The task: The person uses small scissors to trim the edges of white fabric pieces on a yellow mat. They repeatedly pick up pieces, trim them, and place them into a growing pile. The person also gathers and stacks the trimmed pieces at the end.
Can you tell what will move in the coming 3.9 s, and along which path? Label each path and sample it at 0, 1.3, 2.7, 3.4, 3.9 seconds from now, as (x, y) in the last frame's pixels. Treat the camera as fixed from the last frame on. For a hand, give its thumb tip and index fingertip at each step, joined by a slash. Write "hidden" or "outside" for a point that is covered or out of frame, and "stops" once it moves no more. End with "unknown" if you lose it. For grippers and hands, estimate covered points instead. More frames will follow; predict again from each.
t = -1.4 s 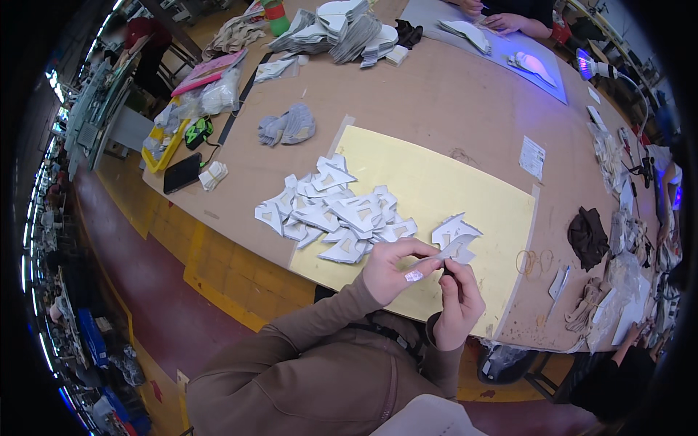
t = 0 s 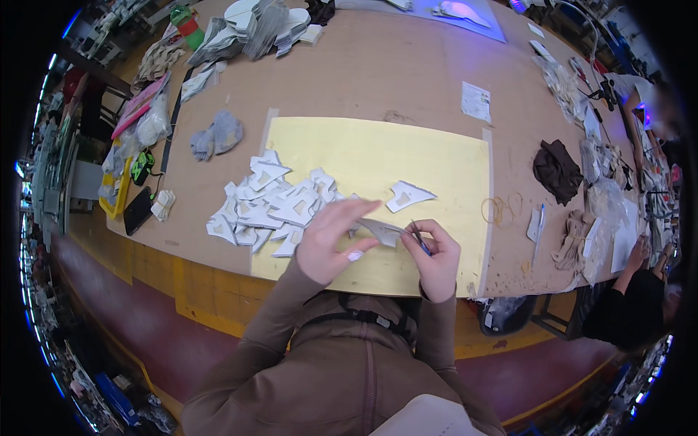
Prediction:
small dark thread scissors: (421, 241) (407, 259) (411, 290) (417, 265) (411, 269)
white fabric piece with cutout: (381, 230) (386, 231) (395, 231) (389, 243) (388, 250)
left hand: (370, 237)/(369, 211) (384, 254)/(377, 247) (386, 243)/(380, 237) (378, 252)/(376, 247) (377, 258)/(374, 250)
right hand: (404, 237)/(407, 231) (394, 262)/(398, 240) (401, 268)/(395, 248) (401, 264)/(406, 238) (396, 270)/(400, 245)

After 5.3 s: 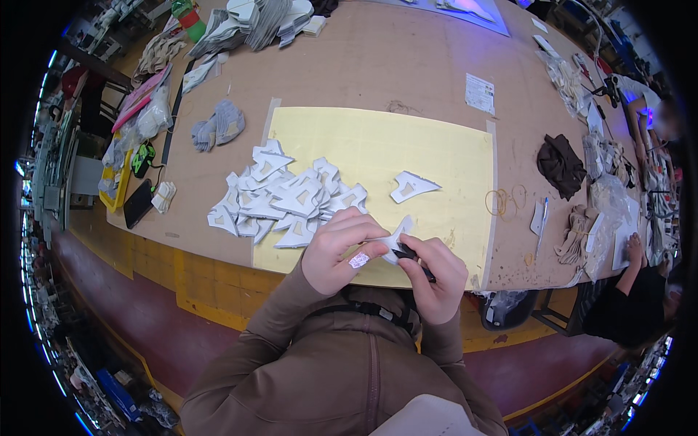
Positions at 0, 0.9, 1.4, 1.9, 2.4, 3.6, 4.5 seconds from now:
small dark thread scissors: (414, 261) (422, 258) (427, 256) (377, 259) (413, 249) (403, 254) (408, 254)
white fabric piece with cutout: (395, 240) (400, 229) (399, 229) (395, 224) (350, 211) (378, 226) (380, 228)
left hand: (383, 251)/(383, 239) (381, 245)/(379, 235) (383, 241)/(381, 230) (375, 230)/(373, 216) (337, 224)/(334, 201) (373, 247)/(368, 236) (373, 248)/(368, 235)
right hand: (399, 260)/(405, 236) (394, 255)/(395, 236) (405, 247)/(409, 232) (381, 269)/(371, 244) (396, 246)/(397, 218) (387, 254)/(394, 228) (388, 255)/(397, 230)

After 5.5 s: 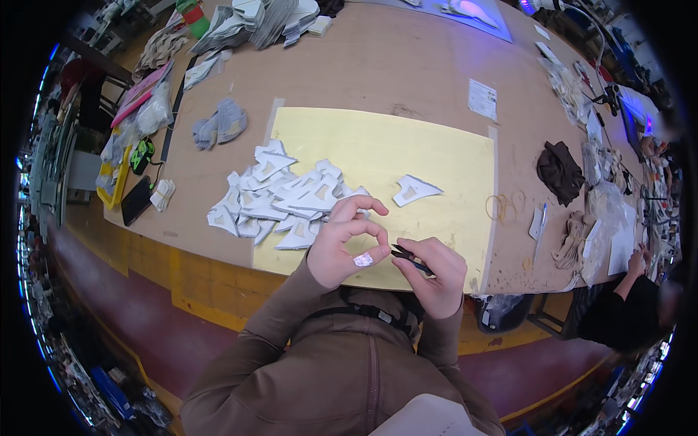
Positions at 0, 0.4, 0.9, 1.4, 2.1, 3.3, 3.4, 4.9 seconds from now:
small dark thread scissors: (412, 259) (424, 247) (422, 198) (420, 218) (409, 240) (403, 257) (403, 256) (393, 268)
white fabric piece with cutout: (414, 190) (414, 190) (414, 190) (392, 218) (387, 228) (391, 227) (392, 226) (397, 225)
left hand: (385, 254)/(382, 246) (372, 250)/(368, 243) (388, 268)/(382, 268) (381, 250)/(384, 224) (375, 241)/(376, 233) (381, 244)/(381, 228) (382, 244)/(382, 227) (383, 233)/(379, 224)
right hand: (395, 260)/(402, 242) (413, 248)/(419, 228) (412, 198)/(419, 193) (402, 213)/(406, 206) (392, 237)/(401, 215) (387, 253)/(396, 229) (387, 252)/(397, 229) (379, 265)/(372, 251)

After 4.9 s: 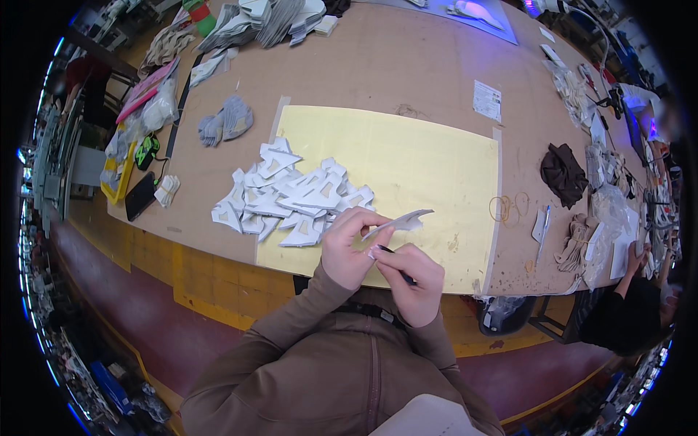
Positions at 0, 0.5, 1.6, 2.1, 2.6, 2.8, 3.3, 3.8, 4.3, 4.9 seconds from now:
small dark thread scissors: (397, 266) (400, 270) hidden hidden hidden (511, 238) (488, 207) stops
white fabric piece with cutout: (401, 222) (397, 232) (404, 233) (412, 242) (424, 260) (406, 252) (355, 217) (236, 218) hidden hidden
stack of white fabric pieces: hidden hidden hidden hidden hidden hidden hidden (328, 202) (326, 199) (349, 199)
left hand: (387, 231)/(383, 223) (385, 239)/(385, 231) (395, 234)/(391, 231) (405, 243)/(402, 238) (414, 263)/(413, 254) (398, 256)/(393, 248) (347, 223)/(340, 217) (251, 208)/(249, 199) (322, 218)/(310, 180) (331, 203)/(334, 185)
right hand: (383, 263)/(376, 249) (384, 262)/(385, 245) (540, 328)/(540, 331) (540, 332)/(541, 332) (559, 289)/(559, 286) (502, 235)/(509, 225) (414, 219)/(415, 189) (358, 214)/(356, 206) (336, 213)/(341, 166) (361, 209)/(348, 162)

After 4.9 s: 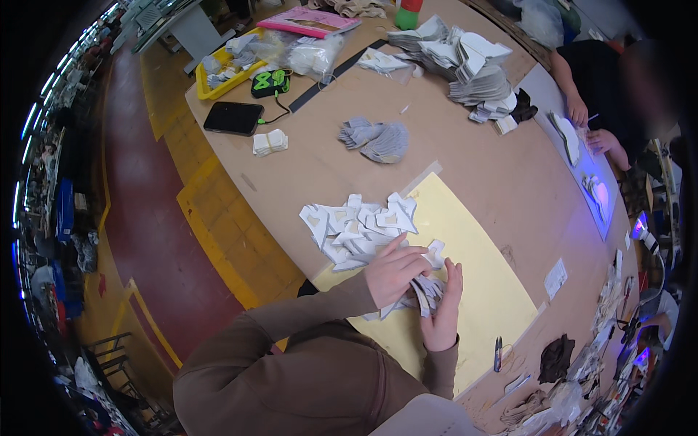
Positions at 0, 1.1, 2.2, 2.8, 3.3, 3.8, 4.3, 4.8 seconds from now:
stack of white fabric pieces: (426, 290) (440, 262) (447, 271) (447, 269) (440, 264) stops
left hand: (408, 279)/(425, 272) (430, 263)/(451, 242) (438, 269)/(458, 253) (429, 276)/(456, 248) (433, 262)/(455, 242) (432, 264)/(451, 247) stops
right hand: (426, 301)/(449, 265) (439, 285)/(453, 258) (457, 275)/(459, 257) (429, 279)/(477, 253) (420, 289)/(479, 257) (447, 276)/(469, 250) (463, 274)/(468, 259) (448, 273)/(466, 251)

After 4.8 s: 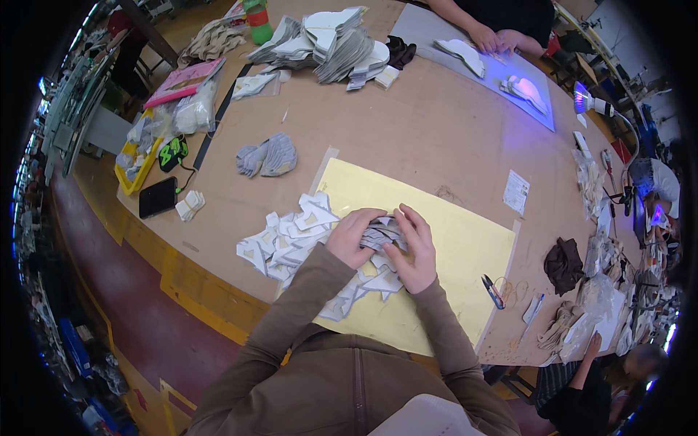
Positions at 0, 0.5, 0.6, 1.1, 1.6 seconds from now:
right hand: (391, 242)/(396, 213) (433, 224)/(427, 215) (433, 223)/(428, 215) (421, 228)/(425, 205) (430, 225)/(433, 211)

